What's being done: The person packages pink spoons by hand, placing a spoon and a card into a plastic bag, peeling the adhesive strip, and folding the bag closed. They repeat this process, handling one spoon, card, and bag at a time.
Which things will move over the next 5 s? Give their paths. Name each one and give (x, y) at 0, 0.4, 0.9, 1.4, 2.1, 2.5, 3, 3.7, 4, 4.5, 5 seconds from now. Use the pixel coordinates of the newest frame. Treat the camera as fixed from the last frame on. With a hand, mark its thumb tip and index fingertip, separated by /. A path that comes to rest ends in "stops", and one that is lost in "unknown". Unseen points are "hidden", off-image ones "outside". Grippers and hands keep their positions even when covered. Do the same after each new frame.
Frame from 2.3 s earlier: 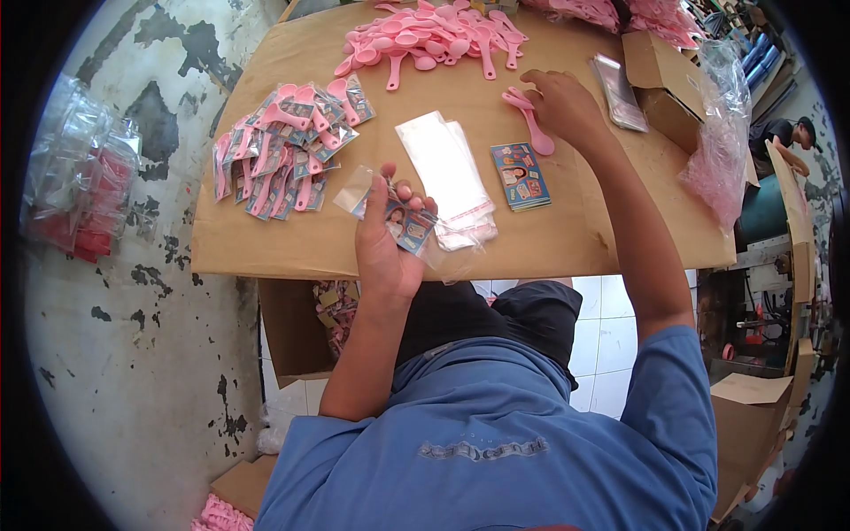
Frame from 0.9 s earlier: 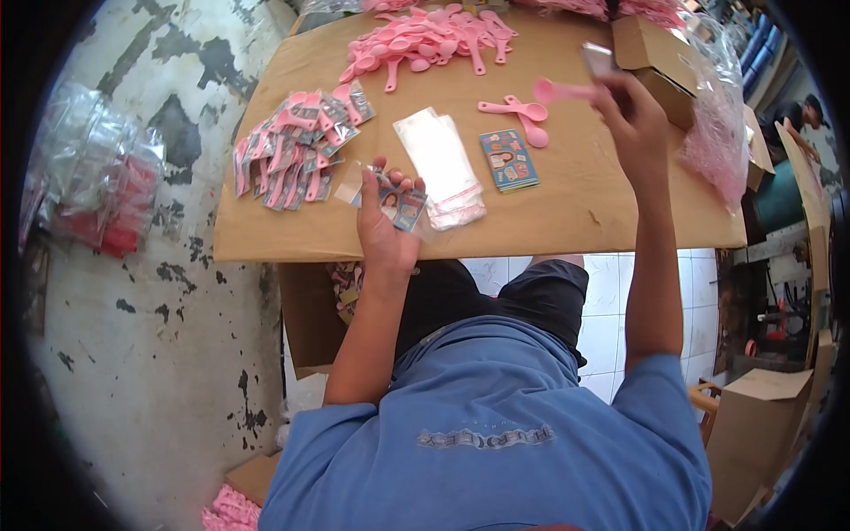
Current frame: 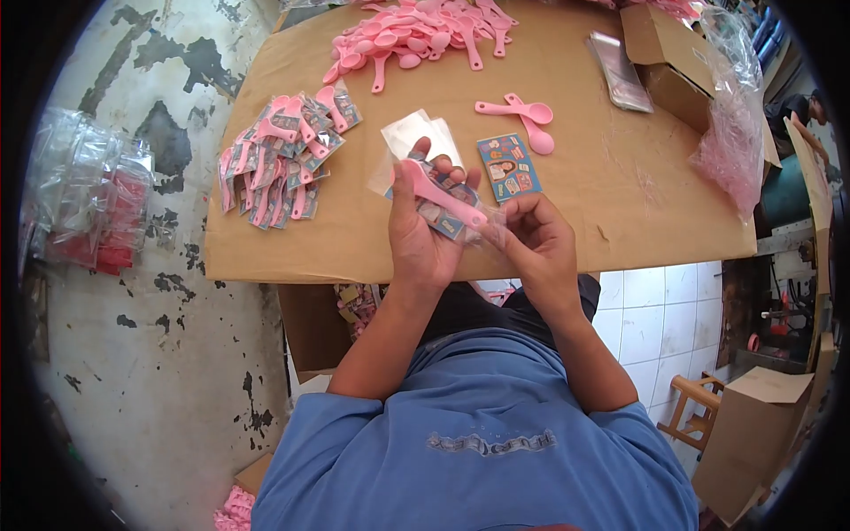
pink plastic spoon: (442, 195) (436, 195) (461, 207) (482, 209) (479, 255) (477, 279) (479, 275) (483, 258) (483, 255) (498, 261) (499, 271)
clear plastic bag with blue card: (442, 208) (452, 220) (476, 234) (481, 242) (487, 259) (484, 266) (487, 266) (485, 251) (483, 247) (496, 255) (496, 259)
left hand: (392, 166)/(425, 143) (424, 174)/(448, 151) (443, 180)/(486, 165) (486, 216)/(497, 192) (503, 242)/(493, 182) (507, 248)/(501, 185) (505, 249)/(494, 186) (495, 228)/(495, 204) (492, 222)/(494, 200) (475, 225)/(482, 206) (462, 229)/(466, 220)
right hand: (490, 228)/(501, 215) (492, 238)/(502, 208) (487, 235)/(464, 222) (491, 235)/(509, 180) (521, 206)/(533, 187) (552, 175)/(560, 166) (523, 196)/(527, 178) (636, 185)/(633, 184) (525, 221)/(517, 211) (536, 221)/(526, 218) (526, 242)/(528, 237)

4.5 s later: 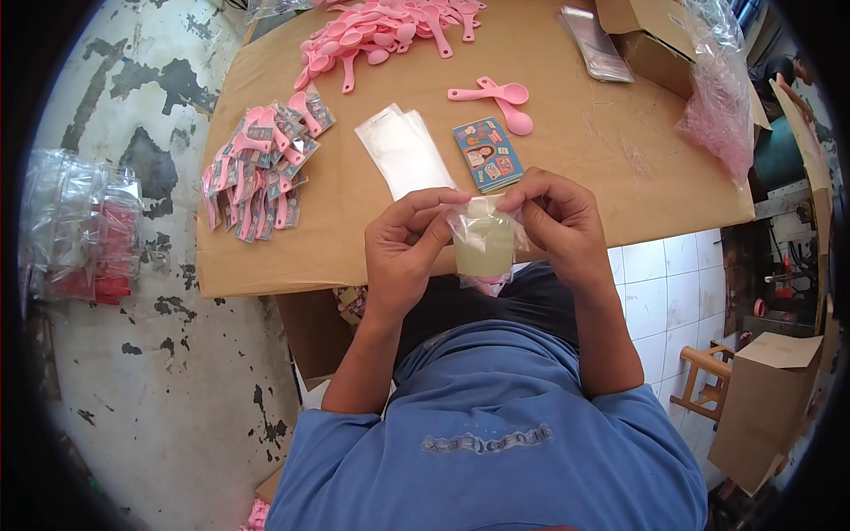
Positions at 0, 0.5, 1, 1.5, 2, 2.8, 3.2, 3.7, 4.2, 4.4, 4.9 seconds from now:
pink plastic spoon: (485, 250) (487, 260) (493, 235) (477, 228) (264, 136) stops
clear plastic bag with blue card: (483, 243) (483, 248) (492, 223) (473, 215) (266, 140) stops
clear plastic bag: (401, 155) (401, 155) (401, 155) (401, 155) (401, 155) (401, 155) (401, 155) (369, 171) (351, 162) stops
left hand: (453, 216)/(458, 194) (440, 221)/(443, 211) (475, 237)/(476, 203) (453, 231)/(454, 199) (236, 161)/(232, 130) (391, 182)/(368, 188) (376, 183)/(357, 184) (364, 187)/(352, 182) (346, 180)/(340, 183) (349, 183)/(340, 181) (352, 185)/(329, 154)
right hand: (516, 204)/(505, 203) (507, 228)/(510, 222) (514, 203)/(528, 164) (507, 231)/(510, 197) (568, 189)/(569, 177) (567, 137)/(570, 119) (535, 155)/(542, 131) (537, 152)/(535, 131) (537, 150)/(535, 127) (537, 150)/(534, 128) (544, 150)/(543, 130)

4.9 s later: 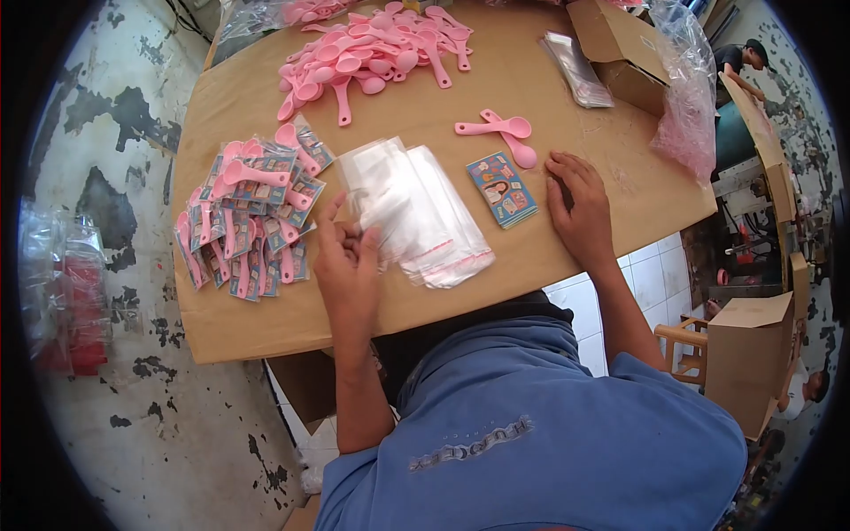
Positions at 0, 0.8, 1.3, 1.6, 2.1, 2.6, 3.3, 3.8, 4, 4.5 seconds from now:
clear plastic bag: (382, 202) (408, 196) (412, 196) (413, 197) (409, 199) (404, 209) (399, 215) (403, 215) (415, 216) (434, 234)
left hand: (375, 231)/(344, 198) (374, 222)/(335, 193) (378, 221)/(343, 202) (378, 221)/(345, 203) (373, 215)/(363, 207) (354, 215)/(354, 214) (347, 224)/(337, 211) (369, 233)/(359, 207) (384, 234)/(358, 205) (417, 249)/(397, 217)
right hand: (555, 183)/(553, 164) (556, 197)/(557, 171) (625, 151)/(627, 130) (687, 132)/(652, 110) (720, 116)/(659, 96) (696, 122)/(626, 86) (502, 218)/(489, 189) (437, 235)/(431, 222) (451, 223)/(450, 222) (466, 225)/(469, 225)

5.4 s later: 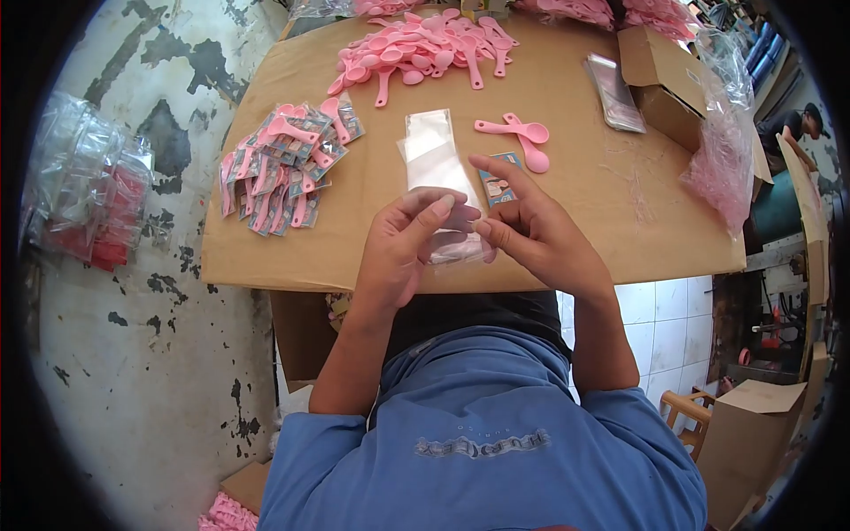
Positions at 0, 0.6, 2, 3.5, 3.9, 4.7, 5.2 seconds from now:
clear plastic bag: (454, 226) (432, 193) (467, 187) (398, 192) (385, 192) (434, 193) (426, 190)
blue illustrated card: (502, 179) (511, 181) (446, 178) (393, 192) (371, 192) (423, 195) (421, 189)
pink plastic spoon: (514, 129) (514, 129) (514, 129) (501, 128) (480, 148) (432, 194) (412, 179)
left hand: (437, 200)/(460, 197) (419, 181)/(424, 169) (459, 181)/(463, 162) (357, 157)/(376, 144) (323, 165)/(345, 147) (372, 154)/(404, 135) (396, 150)/(418, 132)
right hand: (480, 226)/(476, 170) (515, 187)/(539, 183) (486, 185)/(491, 174) (494, 128)/(480, 106) (508, 110)/(496, 99) (468, 216)/(482, 200) (466, 216)/(474, 184)

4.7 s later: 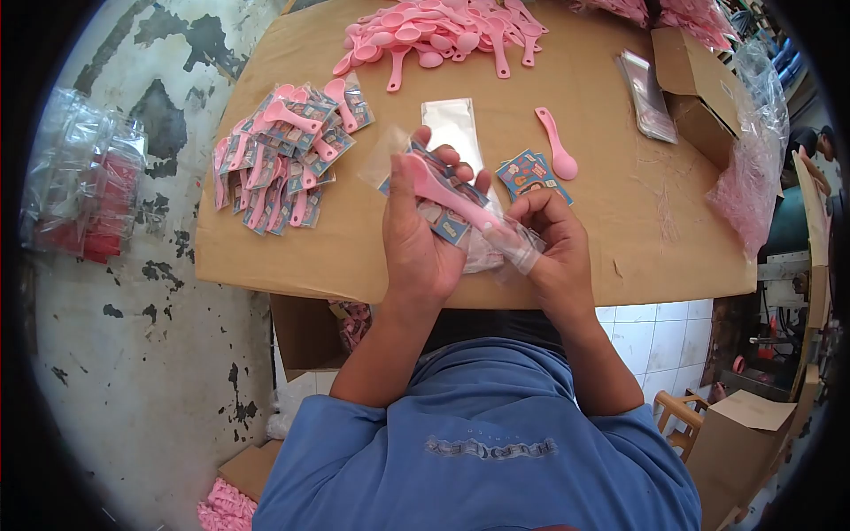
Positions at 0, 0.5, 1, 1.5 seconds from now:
clear plastic bag: (458, 207) (450, 203) (506, 254) (497, 237)
blue illustrated card: (442, 203) (440, 194) (488, 227) (496, 244)
pink plastic spoon: (452, 199) (425, 176) (481, 205) (496, 254)
left hand: (387, 158)/(425, 133) (415, 151)/(441, 129) (461, 169)/(503, 155) (503, 207)/(502, 167)
right hand: (496, 235)/(512, 216) (494, 237)/(507, 202) (510, 241)/(484, 226) (517, 214)/(523, 162)

